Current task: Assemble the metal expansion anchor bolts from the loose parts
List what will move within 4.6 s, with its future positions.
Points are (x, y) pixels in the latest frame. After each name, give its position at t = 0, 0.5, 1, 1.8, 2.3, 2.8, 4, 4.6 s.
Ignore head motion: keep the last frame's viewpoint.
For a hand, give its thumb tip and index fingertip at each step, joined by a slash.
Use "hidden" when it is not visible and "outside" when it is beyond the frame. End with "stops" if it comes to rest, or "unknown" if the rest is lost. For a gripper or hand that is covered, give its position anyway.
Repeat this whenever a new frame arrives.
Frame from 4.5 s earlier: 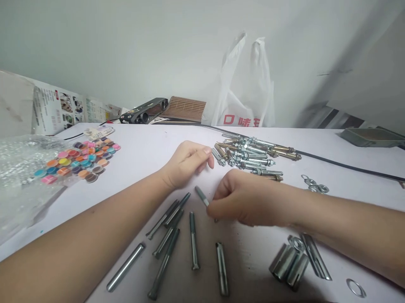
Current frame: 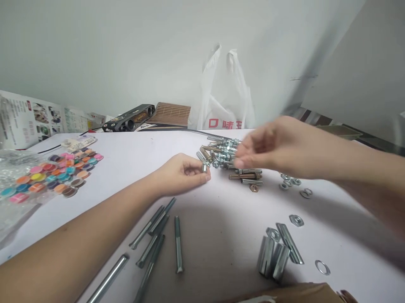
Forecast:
small silver washer: (235, 160) (205, 163) (206, 167) (205, 166) hidden hidden hidden hidden
small silver hex nut: hidden hidden hidden (249, 164) (203, 163) (203, 163) (204, 164) (206, 160)
left hand: (212, 177)/(205, 182) (213, 176)/(202, 182) (212, 176)/(204, 184) (212, 176)/(203, 184) (209, 178)/(201, 185) (210, 178)/(192, 184) (209, 178)/(198, 185) (206, 166)/(198, 175)
right hand: (238, 168)/(241, 162) (207, 165)/(205, 163) (246, 178)/(261, 179) (250, 171)/(261, 174) (205, 169)/(200, 160) (208, 169)/(203, 166) (225, 146)/(219, 164) (209, 167)/(207, 158)

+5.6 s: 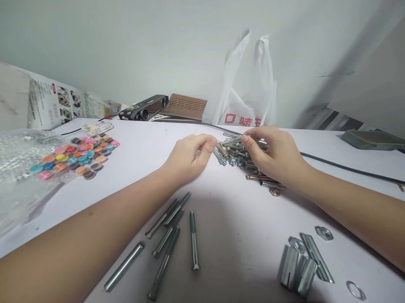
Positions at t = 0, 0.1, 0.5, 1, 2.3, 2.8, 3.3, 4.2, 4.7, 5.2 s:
silver flared bolt: (194, 240) (194, 240) (194, 240) (207, 245) (230, 170) (230, 171) (232, 171) (232, 171) (232, 168) (234, 170)
long silver anchor sleeve: (317, 258) (317, 258) (317, 258) (317, 258) (309, 228) (284, 200) (261, 174) (244, 164) (232, 167) (235, 171)
left hand: (216, 141)/(217, 146) (212, 136)/(214, 144) (204, 130)/(203, 152) (210, 138)/(206, 156) (231, 184)/(229, 182) (234, 187)/(233, 179) (237, 184)/(232, 180) (236, 184)/(230, 182) (233, 183)/(232, 180) (242, 180)/(237, 175)
right hand: (242, 140)/(241, 146) (240, 143)/(241, 145) (233, 160)/(233, 154) (208, 246)/(215, 239) (331, 266)/(354, 287) unknown

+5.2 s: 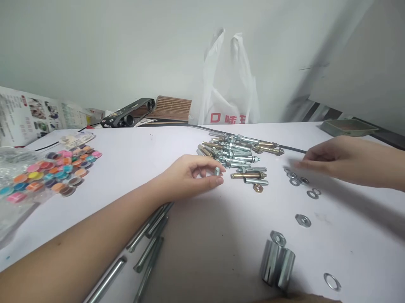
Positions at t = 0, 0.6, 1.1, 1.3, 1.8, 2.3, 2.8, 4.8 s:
small silver washer: hidden hidden hidden (293, 179) (295, 183) (262, 170) (216, 169) (215, 174)
left hand: (223, 181)/(221, 176) (223, 179)/(216, 184) (223, 176)/(214, 184) (223, 176)/(213, 184) (224, 177)/(215, 184) (225, 177)/(215, 185) (223, 181)/(212, 185) (223, 185)/(219, 183)
right hand: (290, 168)/(311, 171) (286, 169)/(301, 176) (290, 185)/(304, 186) (290, 186)/(300, 183) (294, 189)/(308, 192) (264, 175)/(274, 176) (216, 171)/(215, 169) unknown

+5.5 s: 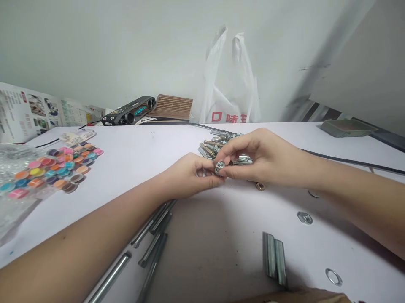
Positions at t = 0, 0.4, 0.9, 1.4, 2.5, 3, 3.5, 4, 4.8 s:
silver flared bolt: (218, 170) (219, 170) (218, 170) (218, 171) (223, 160) stops
assembled silver anchor bolt: hidden hidden hidden hidden (260, 167) (251, 168) (253, 168) (258, 167) (249, 169)
left hand: (226, 181)/(212, 186) (226, 181)/(216, 185) (224, 183)/(221, 182) (225, 183)/(219, 184) (220, 168)/(217, 163) (221, 168)/(218, 165) stops
right hand: (224, 171)/(218, 170) (229, 166)/(232, 171) (244, 129)/(252, 167) unknown

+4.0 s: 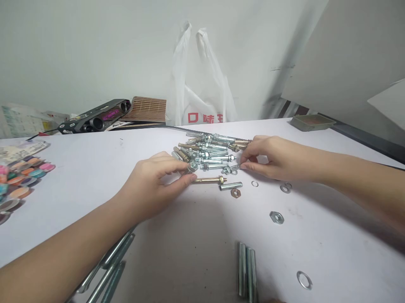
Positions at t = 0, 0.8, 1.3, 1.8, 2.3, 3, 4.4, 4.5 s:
short silver sleeve: (231, 186) (231, 186) (231, 188) (228, 185) (193, 196) stops
assembled silver anchor bolt: (232, 169) (222, 172) (226, 170) (219, 175) (227, 181) (205, 177) stops
assembled silver anchor bolt: hidden hidden hidden hidden hidden hidden (210, 145) (210, 153)
left hand: (190, 176)/(189, 171) (190, 177)/(190, 173) (191, 177)/(190, 174) (190, 177)/(190, 174) (190, 177)/(190, 174) (185, 178)/(183, 184) (209, 199)/(200, 158) (207, 205)/(202, 166)
right hand: (246, 167)/(242, 168) (241, 177)/(229, 173) (259, 187)/(242, 187) (224, 201)/(233, 184) (245, 195)/(231, 183) (216, 167)/(218, 160) (215, 132)/(232, 148) (218, 142)/(235, 157)

